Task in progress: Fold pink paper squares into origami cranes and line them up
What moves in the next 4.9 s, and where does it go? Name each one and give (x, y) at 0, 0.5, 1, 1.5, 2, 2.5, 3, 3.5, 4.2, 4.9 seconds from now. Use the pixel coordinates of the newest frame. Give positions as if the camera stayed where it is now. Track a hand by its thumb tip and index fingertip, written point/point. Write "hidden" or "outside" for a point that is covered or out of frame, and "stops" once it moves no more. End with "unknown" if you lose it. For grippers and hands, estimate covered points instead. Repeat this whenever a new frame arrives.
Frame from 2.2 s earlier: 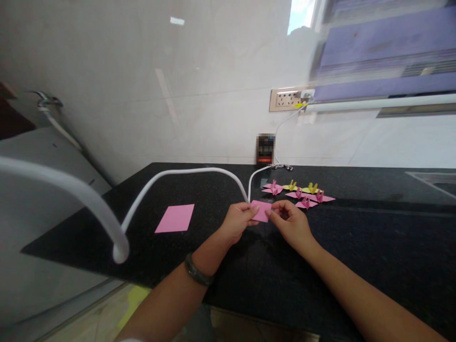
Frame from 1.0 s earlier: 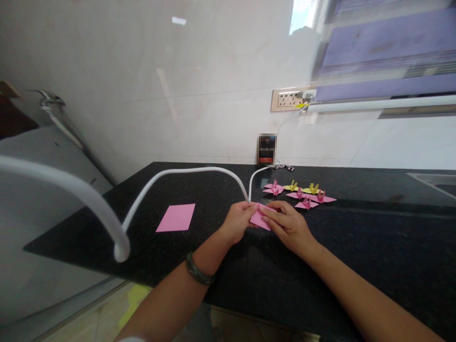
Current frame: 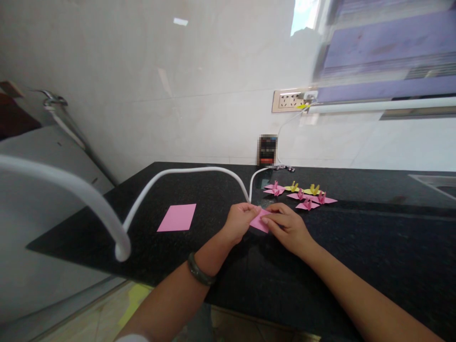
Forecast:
folded pink origami paper: (261, 220) (264, 220) (264, 220) (268, 215) (261, 211) (262, 208) (266, 211) (266, 213) (269, 217) (272, 213)
left hand: (261, 208)/(262, 212) (263, 209)/(264, 212) (266, 216)/(264, 220) (263, 208)/(267, 218) (260, 208)/(260, 214) (259, 208)/(263, 211) (267, 215)/(271, 213) (270, 216)/(274, 219) (271, 222)/(273, 224) (266, 213)/(268, 220)
right hand: (268, 221)/(263, 218) (265, 220)/(270, 227) (267, 221)/(272, 228) (275, 211)/(272, 218) (273, 218)/(271, 208) (272, 219)/(266, 214) (276, 210)/(274, 211) (274, 213)/(271, 215) (271, 216)/(273, 221) (275, 211)/(277, 218)

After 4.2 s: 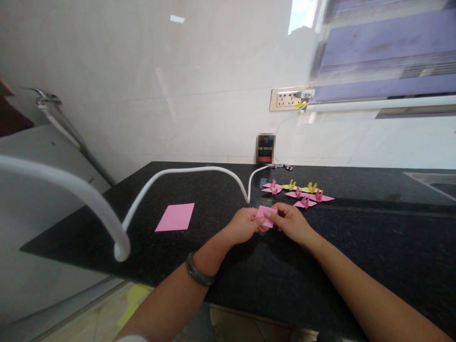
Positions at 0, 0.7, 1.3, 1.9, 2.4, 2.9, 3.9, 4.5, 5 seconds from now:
folded pink origami paper: (266, 216) (270, 211) (270, 213) (261, 209) (261, 207) (265, 204) (264, 205) (265, 209) (264, 214)
left hand: (269, 220)/(270, 222) (263, 212)/(266, 219) (262, 214)/(261, 220) (257, 205)/(260, 206) (257, 208)/(260, 203) (259, 209)/(263, 206) (263, 208)/(263, 206) (264, 215)/(262, 207) (260, 206)/(266, 209)
right hand: (268, 214)/(270, 219) (272, 210)/(275, 216) (267, 217)/(272, 222) (271, 213)/(268, 211) (268, 218)/(264, 214) (272, 211)/(270, 213) (271, 211)/(271, 214) (268, 214)/(269, 216) (262, 221)/(261, 225)

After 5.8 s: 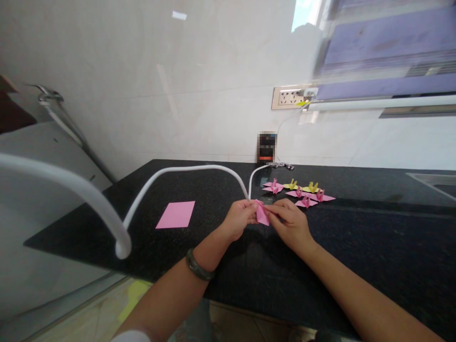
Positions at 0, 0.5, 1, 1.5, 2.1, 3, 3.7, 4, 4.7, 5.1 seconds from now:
left hand: (259, 204)/(265, 205) (258, 204)/(263, 208) (258, 205)/(261, 209) (260, 206)/(262, 207) (263, 209)/(261, 215) (263, 207)/(261, 213) (268, 215)/(264, 219) (264, 207)/(264, 214) (264, 211)/(262, 209) (264, 213)/(262, 209)
right hand: (271, 213)/(264, 207) (268, 218)/(259, 213) (266, 220)/(259, 217) (264, 216)/(265, 222) (264, 218)/(267, 227) (261, 221)/(261, 225) (275, 204)/(273, 208) (270, 209)/(268, 208) (270, 212)/(267, 209) (271, 214)/(268, 211)

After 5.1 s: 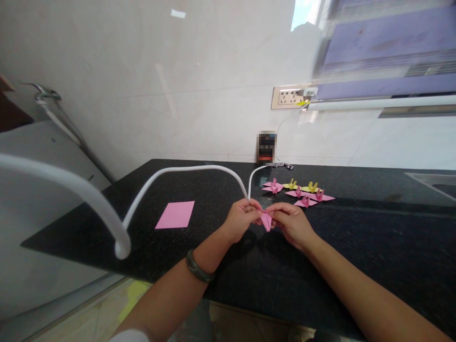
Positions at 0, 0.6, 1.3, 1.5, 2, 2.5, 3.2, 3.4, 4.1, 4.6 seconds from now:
right hand: (271, 214)/(268, 211) (267, 213)/(265, 211) (266, 213)/(266, 216) (269, 209)/(266, 210) (270, 211)/(263, 207) (272, 208)/(270, 209) (269, 214)/(267, 210) (272, 212)/(268, 210) (266, 213)/(265, 214) (267, 216)/(267, 221)

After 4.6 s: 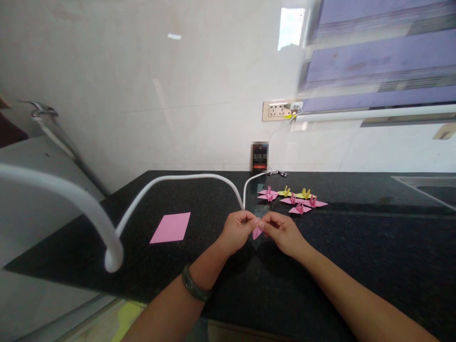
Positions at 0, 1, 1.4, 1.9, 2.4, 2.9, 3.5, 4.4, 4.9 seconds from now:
folded pink origami paper: (257, 230) (257, 219) (257, 219) (256, 216) (258, 221) (259, 221) (260, 219) (260, 214) (258, 216)
left hand: (260, 221)/(259, 225) (253, 213)/(255, 211) (264, 226)/(256, 204) (254, 212)/(259, 214) (257, 216)/(259, 218) (258, 217)/(259, 219) (260, 222)/(261, 222) stops
right hand: (262, 225)/(263, 231) (262, 222)/(260, 217) (264, 219)/(264, 223) (267, 215)/(264, 219) (266, 218)/(263, 220) (268, 220)/(263, 213) (269, 217)/(267, 213) (263, 223)/(255, 218) (263, 226)/(253, 221)

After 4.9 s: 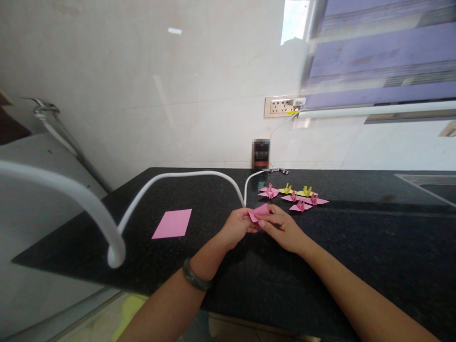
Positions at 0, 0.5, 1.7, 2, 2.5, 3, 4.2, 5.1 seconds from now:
folded pink origami paper: (259, 213) (263, 212) (259, 217) (262, 221) (263, 223) (266, 229) (258, 216) (259, 215)
left hand: (260, 218)/(262, 217) (253, 209)/(261, 215) (256, 212)/(259, 218) (260, 215)/(262, 220) (262, 219)/(263, 223) (265, 223)/(267, 225) (256, 210)/(261, 218) (257, 210)/(261, 215)
right hand: (263, 223)/(253, 218) (266, 216)/(259, 217) (266, 216)/(266, 211) (268, 216)/(263, 215) (270, 212)/(265, 216) (266, 216)/(260, 217) (261, 226)/(257, 225) (264, 219)/(262, 210)

